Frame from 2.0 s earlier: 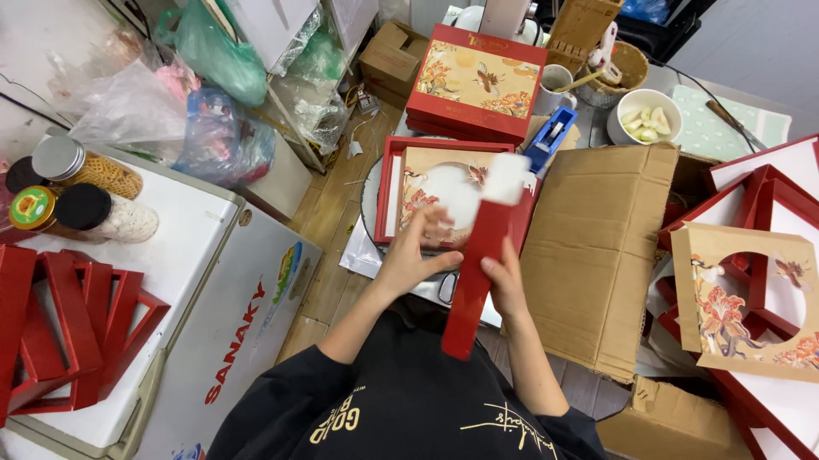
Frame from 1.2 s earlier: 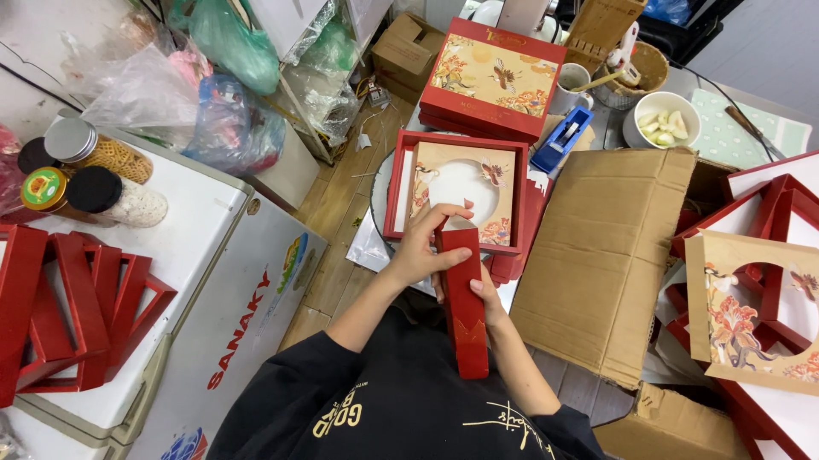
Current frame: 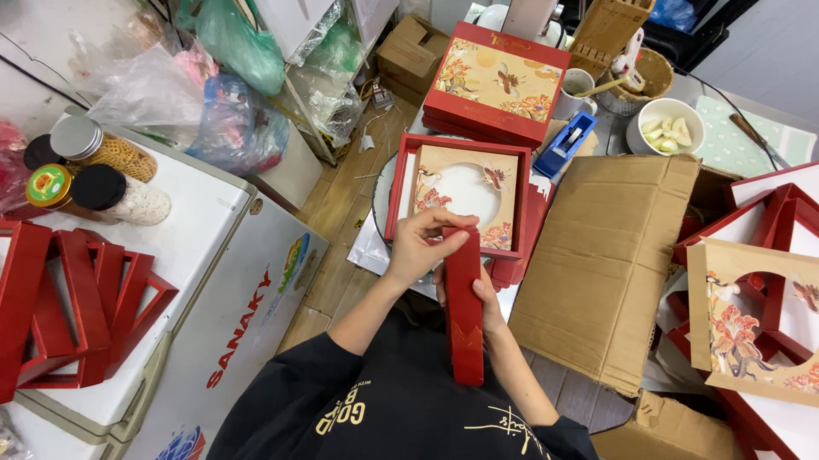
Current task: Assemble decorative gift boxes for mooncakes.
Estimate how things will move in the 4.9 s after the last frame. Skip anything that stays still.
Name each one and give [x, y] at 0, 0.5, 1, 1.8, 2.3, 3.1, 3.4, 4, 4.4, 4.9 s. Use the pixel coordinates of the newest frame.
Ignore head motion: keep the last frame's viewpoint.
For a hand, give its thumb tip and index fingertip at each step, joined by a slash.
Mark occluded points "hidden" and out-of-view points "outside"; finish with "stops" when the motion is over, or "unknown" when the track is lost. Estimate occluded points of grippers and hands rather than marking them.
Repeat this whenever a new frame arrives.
narrow red carton: [465, 304] [467, 306] [447, 252] [456, 264] [443, 277] [447, 277] [442, 270] [440, 276] [437, 272] [394, 216]
left hand: [464, 237]/[467, 229] [465, 253]/[472, 229] [462, 275]/[448, 240] [449, 245]/[437, 193] [432, 237]/[446, 211] [451, 234]/[440, 226] [440, 218]/[435, 207] [419, 205]/[429, 199] [430, 221]/[433, 207] [378, 173]/[383, 156]
right hand: [479, 283]/[449, 259] [482, 285]/[445, 269] [478, 278]/[473, 227] [454, 287]/[465, 222] [442, 296]/[454, 236] [449, 284]/[461, 235] [443, 286]/[462, 231] [446, 287]/[456, 232] [446, 280]/[444, 233] [412, 232]/[424, 186]

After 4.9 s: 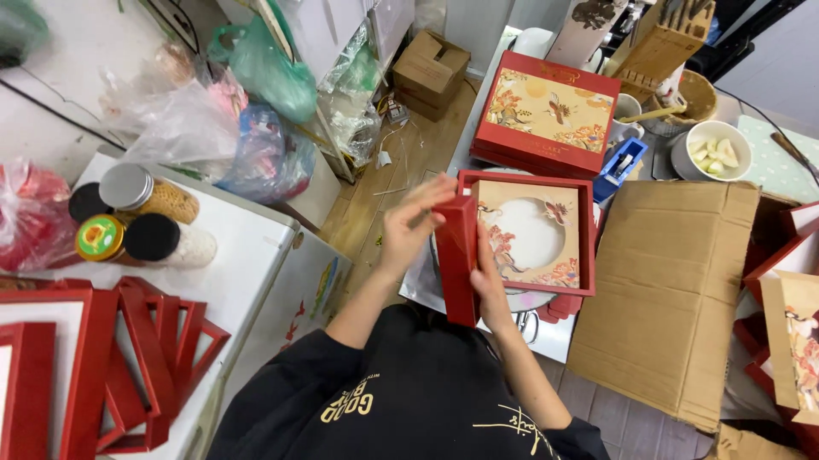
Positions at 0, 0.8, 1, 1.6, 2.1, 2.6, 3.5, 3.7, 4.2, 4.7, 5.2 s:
narrow red carton: [458, 259] [447, 204] [464, 212] [464, 213] [460, 213] [463, 213] [459, 224] [466, 235] stops
red box base with floral insert: [525, 233] [525, 233] [525, 233] [507, 225] [507, 225] [506, 220] [512, 222] [511, 221] [560, 219] [600, 235] [618, 277]
red and gold mooncake box lid: hidden hidden hidden hidden hidden hidden [774, 247] [774, 247] [792, 257] outside [584, 245]
left hand: [447, 219]/[452, 202] [447, 223]/[442, 173] [462, 237]/[456, 224] [443, 248]/[447, 220] [449, 249]/[449, 223] [453, 255]/[458, 218] [457, 268]/[454, 226] [462, 255]/[451, 227] [505, 267]/[505, 248] [525, 273]/[523, 258] [463, 238]/[461, 202]
right hand: [474, 272]/[481, 223] [466, 227]/[468, 211] [501, 215]/[483, 198] [470, 210]/[482, 199] [457, 213]/[485, 190] [471, 207]/[476, 191] [456, 234]/[466, 210] [530, 246]/[540, 226] [709, 286]/[741, 268] outside [683, 256]/[670, 248]

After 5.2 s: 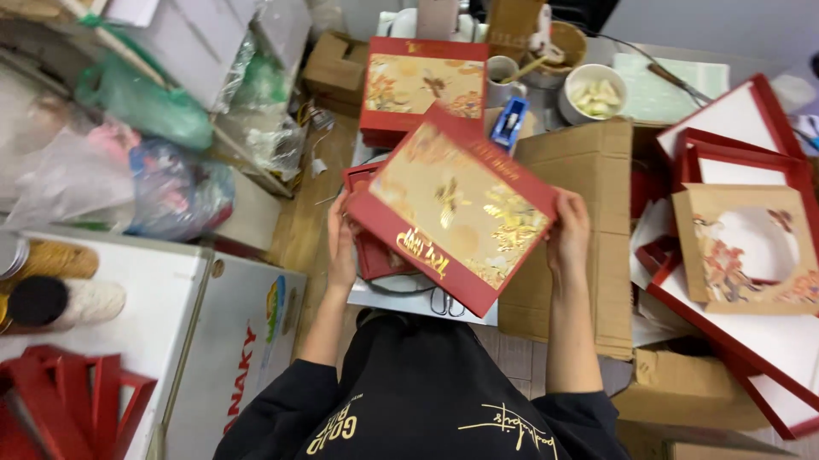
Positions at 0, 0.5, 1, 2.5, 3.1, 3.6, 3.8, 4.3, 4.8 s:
red box base with floral insert: [384, 236] [384, 236] [418, 271] hidden hidden hidden hidden hidden hidden
red and gold mooncake box lid: [453, 208] [441, 120] [426, 209] [412, 212] [411, 220] [414, 221] [415, 223] [418, 132] [425, 76]
left hand: [348, 229]/[346, 194] [320, 243]/[318, 217] [382, 240]/[350, 208] [356, 183]/[346, 164] [379, 145]/[374, 149] [346, 183]/[339, 170] [350, 205]/[349, 193] [350, 128]/[345, 108] [391, 98]/[376, 87]
right hand: [564, 196]/[553, 191] [495, 207]/[505, 188] [433, 293]/[416, 281] [456, 165]/[483, 144] [468, 163]/[479, 163] [485, 222]/[503, 212] [481, 241]/[487, 240] [491, 156]/[506, 137] [467, 217]/[472, 206]

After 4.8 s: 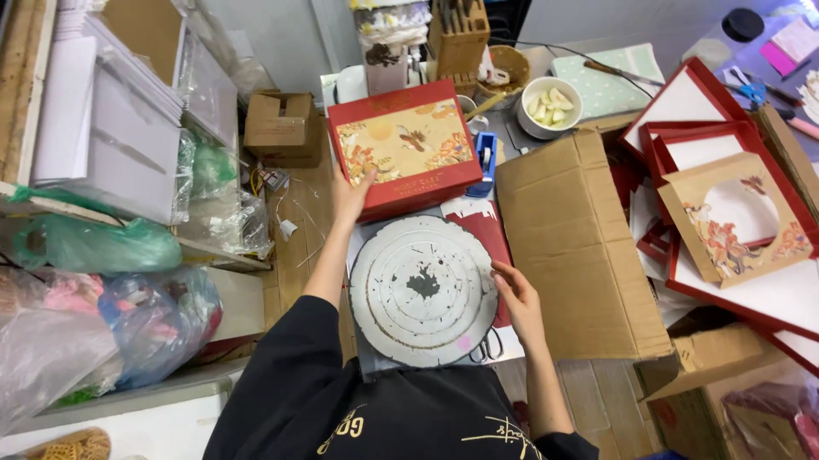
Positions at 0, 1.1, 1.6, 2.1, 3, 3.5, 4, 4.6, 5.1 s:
red box base with white bottom: outside outside outside outside [331, 289] [425, 269] [438, 287] [470, 347] [470, 347]
narrow red carton: hidden hidden hidden hidden hidden [499, 257] [509, 249] [486, 331] [485, 389]
left hand: [375, 171]/[349, 158] [449, 308]/[429, 280] [425, 356]/[396, 340] outside outside [372, 325]/[352, 304] [406, 330]/[380, 312] [486, 370]/[490, 309] [489, 422]/[484, 354]
right hand: [497, 278]/[494, 262] [618, 259]/[636, 247] [479, 319]/[469, 307] [357, 444]/[344, 446] [407, 386]/[405, 373] [514, 285]/[515, 273] [532, 260]/[542, 256] [529, 344]/[533, 316] [505, 356]/[518, 337]

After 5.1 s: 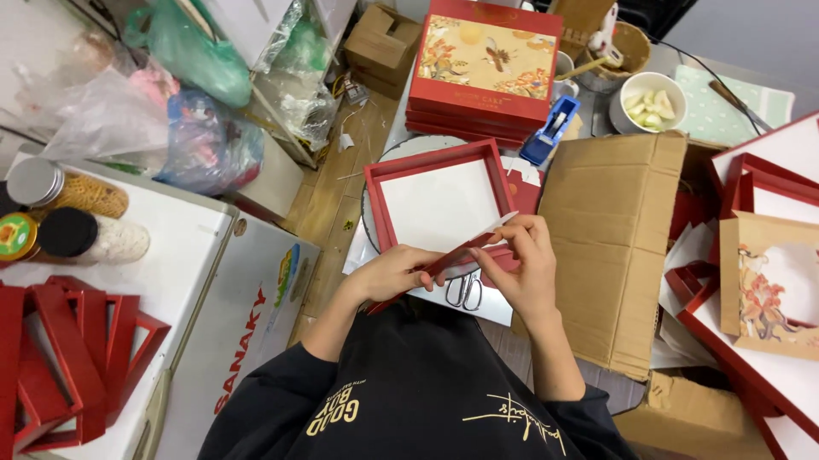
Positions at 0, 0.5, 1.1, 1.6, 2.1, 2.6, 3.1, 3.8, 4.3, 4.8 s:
narrow red carton: [442, 264] [451, 273] [454, 292] [449, 263] [459, 288] [452, 308] [450, 309] [446, 309] [451, 311] [457, 258]
left hand: [430, 283]/[457, 257] [424, 295]/[450, 279] [445, 333]/[447, 296] [447, 245]/[457, 237] [478, 258]/[455, 192] [456, 256]/[465, 236] [444, 247]/[462, 239] [449, 247]/[458, 243] [465, 261]/[471, 253] [417, 231]/[431, 229]
right hand: [473, 249]/[493, 235] [475, 288]/[482, 275] [479, 322]/[471, 288] [472, 284]/[473, 218] [468, 258]/[512, 215] [466, 266]/[476, 233] [448, 316]/[426, 285] [445, 321]/[417, 287] [455, 313]/[423, 286] [465, 267]/[467, 253]

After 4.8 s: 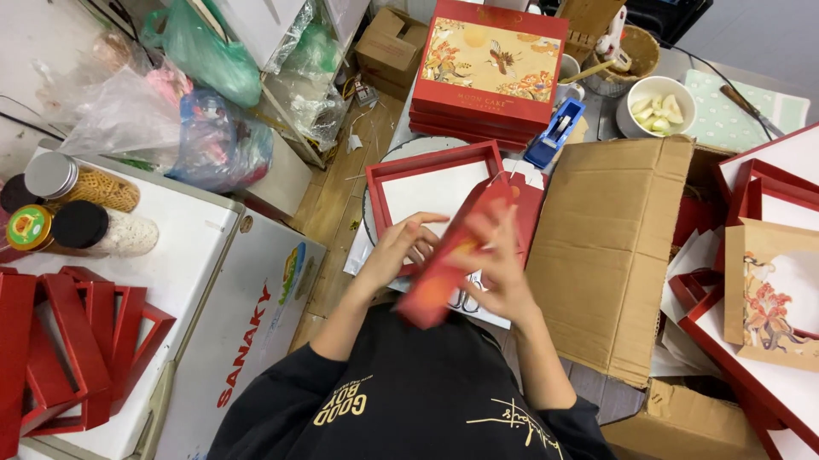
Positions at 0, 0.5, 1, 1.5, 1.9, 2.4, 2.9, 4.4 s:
narrow red carton: [454, 253] [451, 262] [453, 250] [445, 267] [447, 265] [442, 263] [445, 272] [400, 215]
left hand: [418, 227]/[433, 226] [461, 265]/[444, 215] [454, 251]/[425, 192] [437, 236]/[444, 204] [449, 229]/[440, 216] [435, 210]/[441, 196] [448, 223]/[443, 213] [394, 254]/[364, 204]
right hand: [463, 263]/[465, 248] [472, 277]/[465, 229] [434, 279]/[470, 214] [428, 292]/[456, 225] [431, 284]/[456, 227] [430, 285]/[460, 225] [435, 281]/[455, 231] [399, 216]/[403, 181]

